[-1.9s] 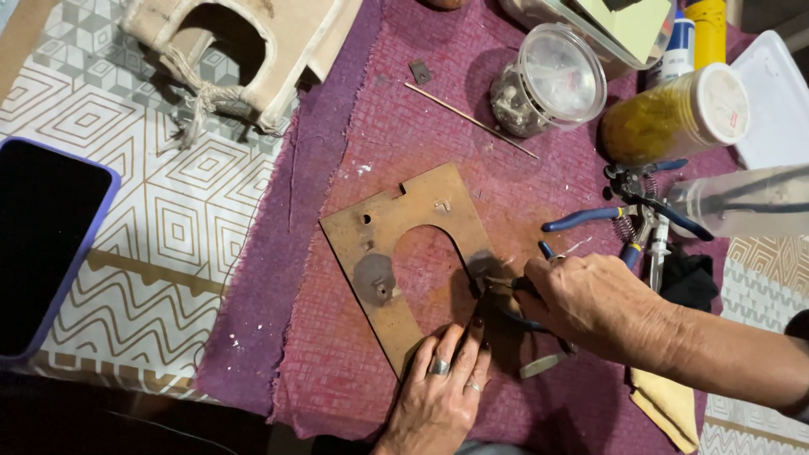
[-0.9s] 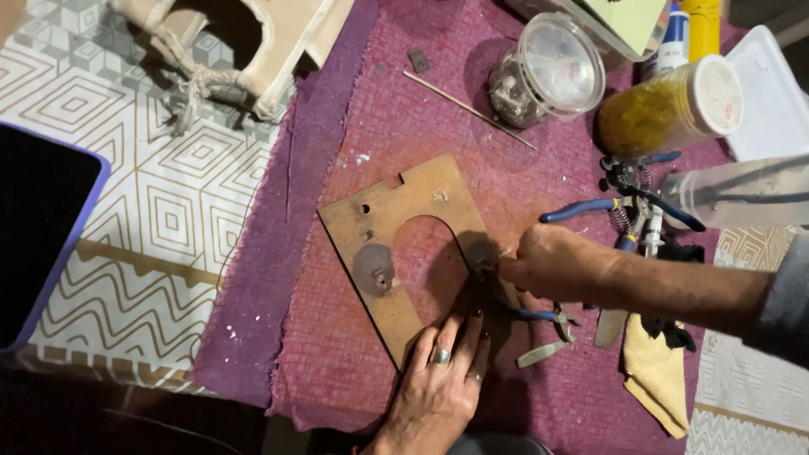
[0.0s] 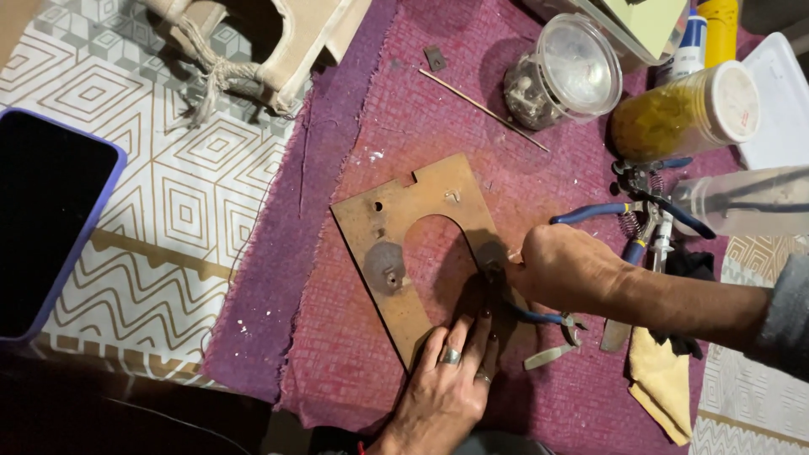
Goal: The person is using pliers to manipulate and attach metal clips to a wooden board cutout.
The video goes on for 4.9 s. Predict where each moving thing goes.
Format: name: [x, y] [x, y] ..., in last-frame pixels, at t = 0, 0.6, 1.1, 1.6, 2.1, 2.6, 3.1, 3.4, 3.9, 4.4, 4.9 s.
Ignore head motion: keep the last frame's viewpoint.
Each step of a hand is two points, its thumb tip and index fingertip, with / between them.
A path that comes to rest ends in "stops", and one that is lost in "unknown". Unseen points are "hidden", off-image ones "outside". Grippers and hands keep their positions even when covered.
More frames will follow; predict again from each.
small blue and black metal-tipped hand tool: [506, 269] [506, 269] [505, 270] [505, 271] [504, 271] [504, 269] [505, 270] [504, 270] [503, 269] [515, 277] [530, 288]
right hand: [516, 266]/[555, 286] [518, 272]/[551, 282] [514, 272]/[548, 283] [517, 273]/[550, 284] [517, 275]/[550, 282] [517, 274]/[550, 282] [518, 275]/[548, 281] [518, 277]/[547, 280] [516, 275]/[542, 279] [515, 290]/[534, 275] [535, 306]/[550, 283]

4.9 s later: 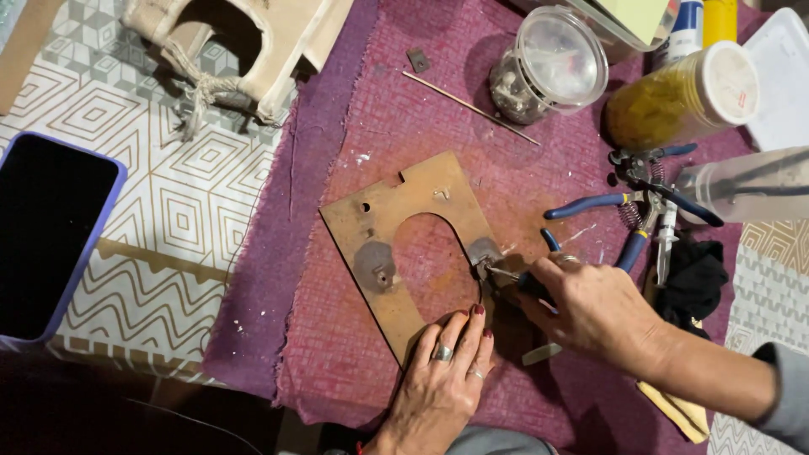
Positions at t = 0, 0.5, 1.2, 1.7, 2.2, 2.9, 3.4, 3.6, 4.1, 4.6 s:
small blue and black metal-tipped hand tool: [526, 282] [527, 266] [520, 267] [522, 268] [522, 268] [520, 267] [505, 262] [500, 263] stops
left hand: [483, 368]/[487, 332] [482, 370]/[486, 331] [480, 368]/[482, 330] [480, 368]/[483, 333] [481, 367]/[483, 333] [480, 366]/[483, 332] [479, 368]/[478, 332] [479, 367]/[479, 330] [480, 368]/[477, 341] [475, 363]/[470, 340]
right hand: [531, 300]/[545, 276] [527, 288]/[548, 284] [521, 284]/[561, 278] [524, 283]/[559, 282] [522, 281]/[555, 280] [524, 280]/[556, 285] [520, 270]/[534, 274] [506, 259]/[544, 290] [505, 260]/[541, 288] [496, 257]/[546, 280]

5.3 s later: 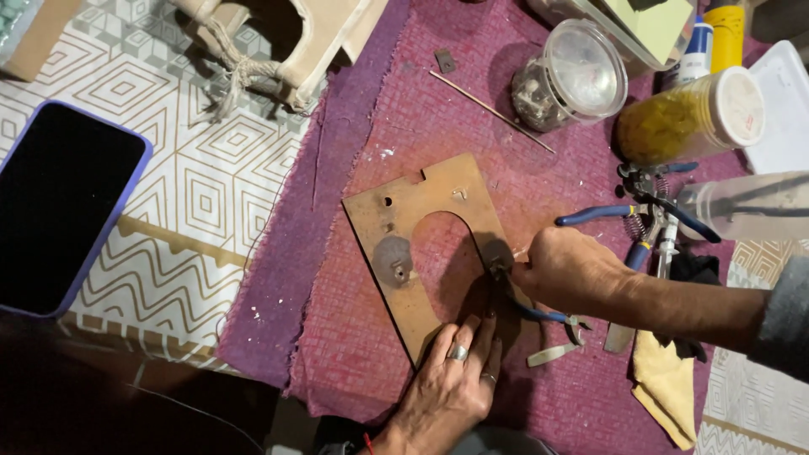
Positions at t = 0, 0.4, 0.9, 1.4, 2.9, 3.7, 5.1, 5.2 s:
small blue and black metal-tipped hand tool: [512, 270] [513, 269] [514, 266] [514, 267] [512, 267] [512, 265] [565, 274] [558, 303]
left hand: [488, 369]/[485, 347] [489, 374]/[487, 345] [491, 372]/[496, 335] [494, 371]/[496, 339] [491, 370]/[488, 345] [491, 365]/[489, 343] [497, 374]/[501, 337] [486, 383]/[496, 342]
right hand: [520, 268]/[559, 289] [519, 268]/[561, 290] [524, 270]/[561, 291] [526, 273]/[559, 290] [510, 266]/[553, 294] [522, 266]/[548, 289] [550, 299]/[590, 290] [555, 319]/[566, 302]

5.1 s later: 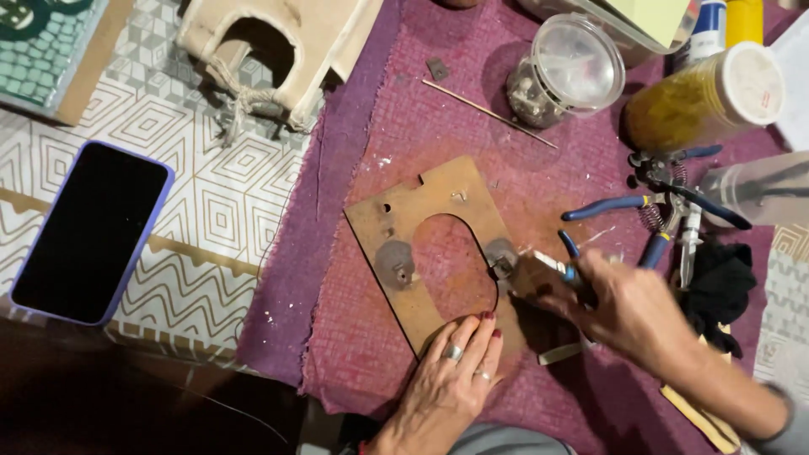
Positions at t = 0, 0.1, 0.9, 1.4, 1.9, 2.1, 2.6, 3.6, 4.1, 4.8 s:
wooden board with oval cutout: [449, 262] [451, 263] [433, 282] [458, 281] [452, 283] stops
small blue and black metal-tipped hand tool: [568, 272] [565, 301] [585, 328] [546, 251] [511, 234] [507, 233] [505, 236] [501, 230] [491, 228] [482, 226]
left hand: [498, 371]/[498, 334] [486, 379]/[494, 340] [508, 374]/[496, 316] [538, 349]/[526, 308] [501, 344]/[509, 317] [504, 350]/[505, 325] [504, 351]/[511, 312] [507, 355]/[512, 314] [504, 357]/[514, 326] [500, 353]/[512, 314]
right hand: [554, 297]/[593, 286] [563, 317]/[572, 299] [592, 345]/[605, 332] [562, 278]/[558, 269] [520, 250]/[549, 252] [512, 252]/[546, 243] [509, 252]/[551, 248] [495, 238]/[527, 248] [490, 225]/[517, 248] [476, 225]/[517, 246]

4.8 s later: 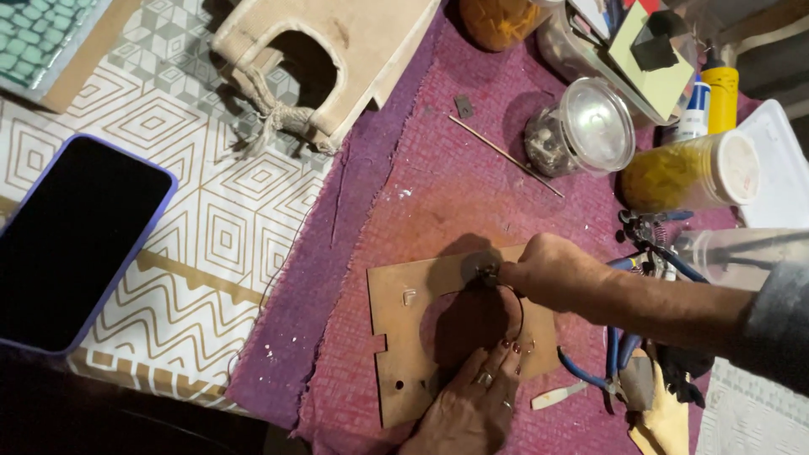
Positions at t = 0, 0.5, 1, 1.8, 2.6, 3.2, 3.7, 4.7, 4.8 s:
wooden board with oval cutout: [466, 332] [466, 332] [466, 332] [466, 332] [466, 332] [466, 332] [499, 320] [538, 317] [538, 317]
small blue and black metal-tipped hand tool: [501, 274] [498, 279] [499, 280] [499, 282] [499, 281] [514, 289] [554, 306] [539, 301] [540, 301]
left hand: [507, 406]/[521, 365] [516, 398]/[522, 373] [511, 404]/[519, 376] [506, 412]/[521, 378] [509, 405]/[512, 365] [510, 401]/[511, 378] [534, 364]/[542, 348] [512, 281]/[517, 259] [510, 278]/[519, 245]
right hand: [494, 273]/[535, 299] [493, 275]/[533, 309] [495, 278]/[543, 306] [499, 281]/[541, 308] [499, 283]/[535, 300] [517, 301]/[536, 301] [555, 314]/[544, 317] [538, 305]/[540, 319] [539, 305]/[540, 319]

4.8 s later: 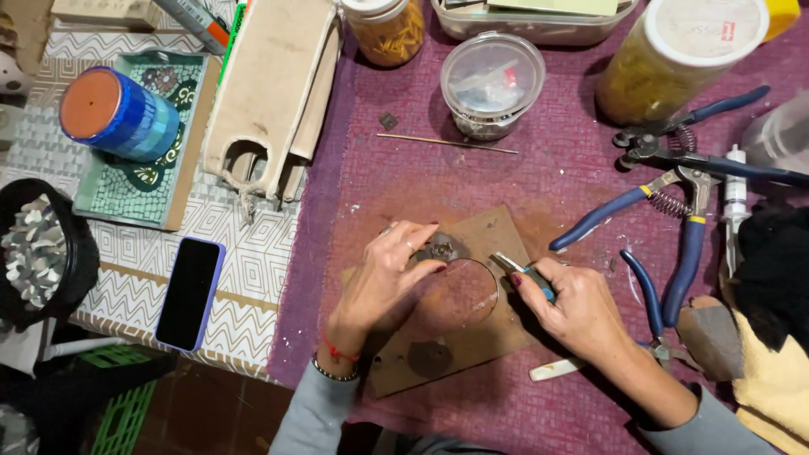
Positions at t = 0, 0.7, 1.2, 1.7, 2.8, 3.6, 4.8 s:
left hand: [442, 266]/[439, 233] [438, 256]/[428, 247] [456, 267]/[444, 242] [449, 263]/[436, 236] [464, 260]/[453, 241] [431, 253]/[432, 248] [437, 264]/[419, 220]

